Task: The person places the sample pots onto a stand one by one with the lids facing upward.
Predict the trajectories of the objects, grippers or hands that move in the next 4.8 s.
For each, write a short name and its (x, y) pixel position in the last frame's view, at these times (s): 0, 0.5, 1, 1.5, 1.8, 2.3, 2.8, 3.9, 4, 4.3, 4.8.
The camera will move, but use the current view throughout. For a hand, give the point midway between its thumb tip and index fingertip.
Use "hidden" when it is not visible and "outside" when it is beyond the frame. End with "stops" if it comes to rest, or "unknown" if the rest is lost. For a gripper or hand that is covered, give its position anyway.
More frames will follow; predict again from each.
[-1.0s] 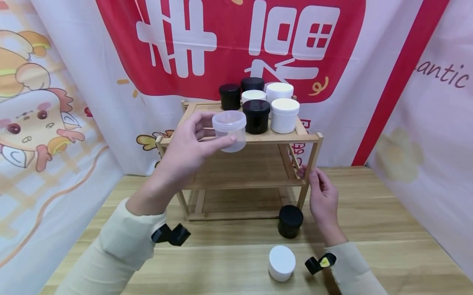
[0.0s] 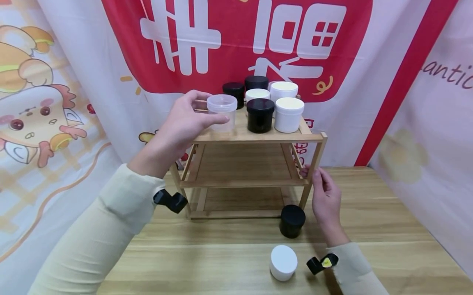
clear plastic sample pot: (222, 112) (224, 108) (227, 106) (230, 106) stops
left hand: (218, 108) (219, 102) (223, 99) (224, 101) (225, 101) (225, 103) (226, 103) (210, 107) (208, 107) (205, 116) (217, 159)

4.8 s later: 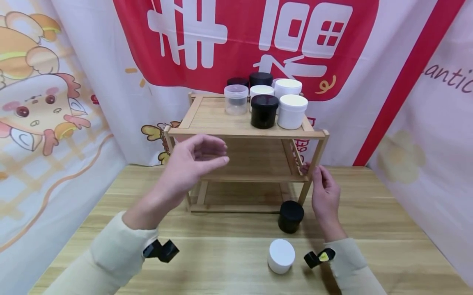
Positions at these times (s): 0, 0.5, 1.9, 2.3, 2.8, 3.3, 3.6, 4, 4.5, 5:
white sample pot: (281, 256) (281, 256) (281, 256) (281, 256) (281, 256) (281, 256) (280, 255) (276, 249) (260, 231) (234, 178)
left hand: (222, 153) (243, 195) (274, 253) (276, 254) (278, 255) (279, 257) (279, 256) (273, 249) (258, 228) (233, 175)

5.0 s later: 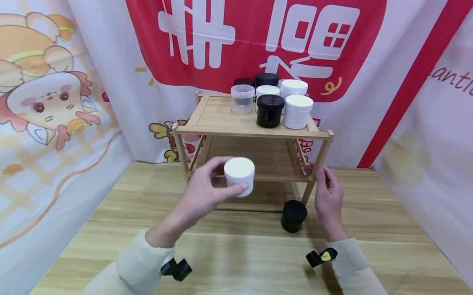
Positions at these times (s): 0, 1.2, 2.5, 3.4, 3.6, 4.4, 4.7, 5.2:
white sample pot: (239, 176) (230, 118) (239, 110) (241, 109) stops
left hand: (238, 173) (226, 112) (234, 104) (237, 103) stops

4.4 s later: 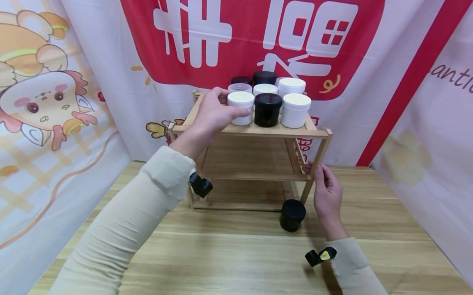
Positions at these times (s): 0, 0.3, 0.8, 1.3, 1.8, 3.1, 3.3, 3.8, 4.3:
left hand: (237, 103) (237, 103) (237, 104) (228, 96) (223, 100) (261, 183) (262, 191) (264, 200) (270, 201)

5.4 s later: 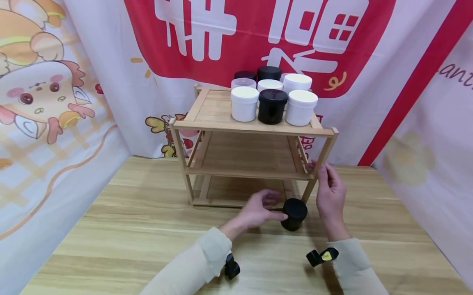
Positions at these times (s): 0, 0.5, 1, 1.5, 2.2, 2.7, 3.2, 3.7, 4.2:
black sample pot: (294, 215) (294, 215) (294, 214) (294, 214) (294, 214) (289, 215) (279, 213) (269, 199) (267, 199)
left hand: (280, 205) (282, 207) (287, 209) (290, 211) (290, 211) (284, 212) (275, 209) (264, 195) (262, 193)

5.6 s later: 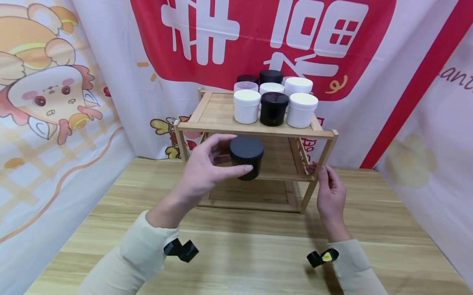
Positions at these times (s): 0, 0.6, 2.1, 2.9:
black sample pot: (247, 157) (222, 123) (215, 95) (218, 101)
left hand: (241, 152) (217, 117) (211, 87) (213, 93)

